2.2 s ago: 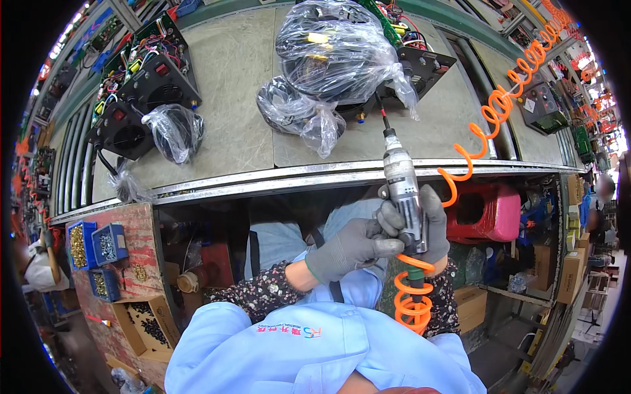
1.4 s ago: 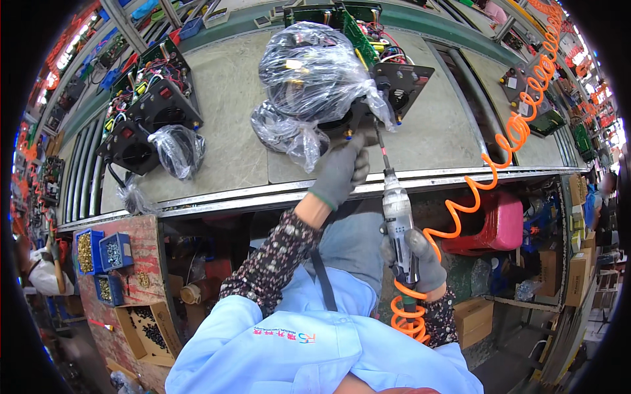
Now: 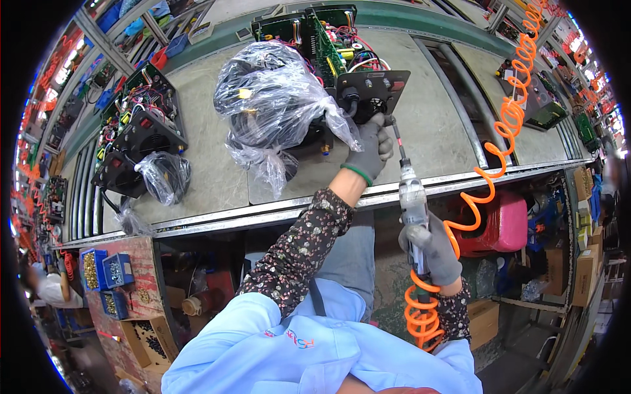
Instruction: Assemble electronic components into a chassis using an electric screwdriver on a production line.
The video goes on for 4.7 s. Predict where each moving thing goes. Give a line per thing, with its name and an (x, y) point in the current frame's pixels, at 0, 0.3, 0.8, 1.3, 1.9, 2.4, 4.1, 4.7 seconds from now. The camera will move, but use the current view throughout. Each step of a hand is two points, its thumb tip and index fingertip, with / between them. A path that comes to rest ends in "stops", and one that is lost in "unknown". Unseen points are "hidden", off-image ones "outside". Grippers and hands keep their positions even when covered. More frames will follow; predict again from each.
silver power screwdriver with orange coiled hose: (414, 209) (415, 194) (414, 190) (413, 191) (419, 186) (422, 193) (397, 216) (391, 228)
left hand: (380, 113)/(391, 120) (393, 114)/(405, 123) unknown
right hand: (408, 231)/(405, 222) (408, 209)/(406, 205) (408, 206)/(405, 201) (412, 205)/(403, 202) (445, 186)/(409, 197) (447, 193)/(409, 203) (405, 210)/(389, 222) (399, 209)/(381, 220)

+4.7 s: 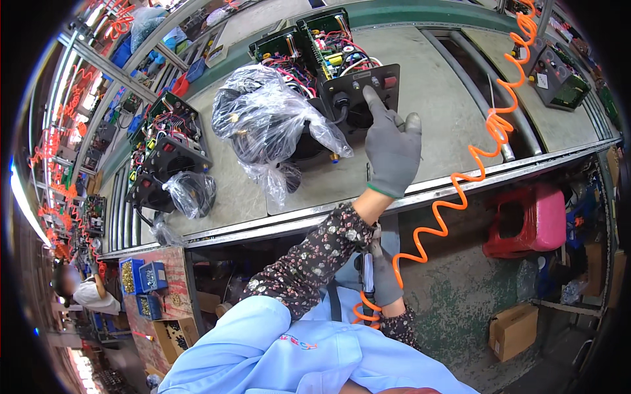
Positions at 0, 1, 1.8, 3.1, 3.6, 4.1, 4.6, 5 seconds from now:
left hand: (418, 117)/(371, 83) (416, 126)/(396, 92) (422, 104)/(408, 86) (413, 123)/(375, 90) (431, 105)/(398, 71) (426, 116)/(404, 93) (427, 124)/(414, 109) (437, 113)/(423, 96)

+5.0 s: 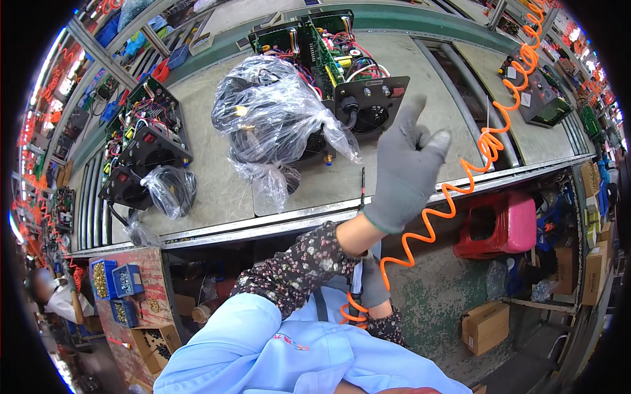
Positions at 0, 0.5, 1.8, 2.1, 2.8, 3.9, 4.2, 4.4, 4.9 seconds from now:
silver power screwdriver with orange coiled hose: (358, 268) (354, 261) (355, 249) (354, 265) (367, 271) (349, 280) (353, 281) (353, 250) (353, 225)
left hand: (428, 127)/(414, 109) (417, 119)/(411, 109) (404, 103)/(398, 94) (411, 155)/(416, 150) (312, 178)/(326, 178) (308, 188)/(311, 196) (310, 192)/(315, 201) (308, 184)/(320, 193) (298, 208)/(306, 198)
right hand: (363, 244)/(349, 253) (361, 242)/(347, 251) (360, 243)/(345, 251) (361, 246)/(347, 252) (361, 303)/(362, 285) (345, 311)/(345, 288) (364, 307)/(348, 296) (353, 282)/(343, 267) (352, 252)/(347, 241)

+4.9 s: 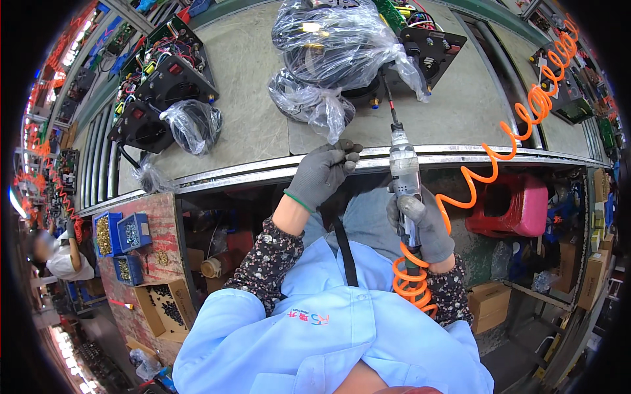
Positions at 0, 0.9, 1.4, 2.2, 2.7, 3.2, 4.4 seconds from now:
silver power screwdriver with orange coiled hose: (405, 172) (404, 163) (398, 225) (395, 243) (416, 223) (459, 161) (486, 172)
left hand: (339, 151)/(349, 143) (351, 151)/(362, 157) (335, 132)/(344, 136) (341, 152)/(343, 150) (358, 156)/(371, 167) (325, 153)/(333, 168) (297, 174)/(305, 163)
right hand: (405, 199)/(393, 189) (408, 181)/(392, 183) (408, 256)/(393, 238) (400, 278)/(394, 257) (419, 258)/(406, 233) (463, 179)/(445, 173) (483, 200)/(473, 186)

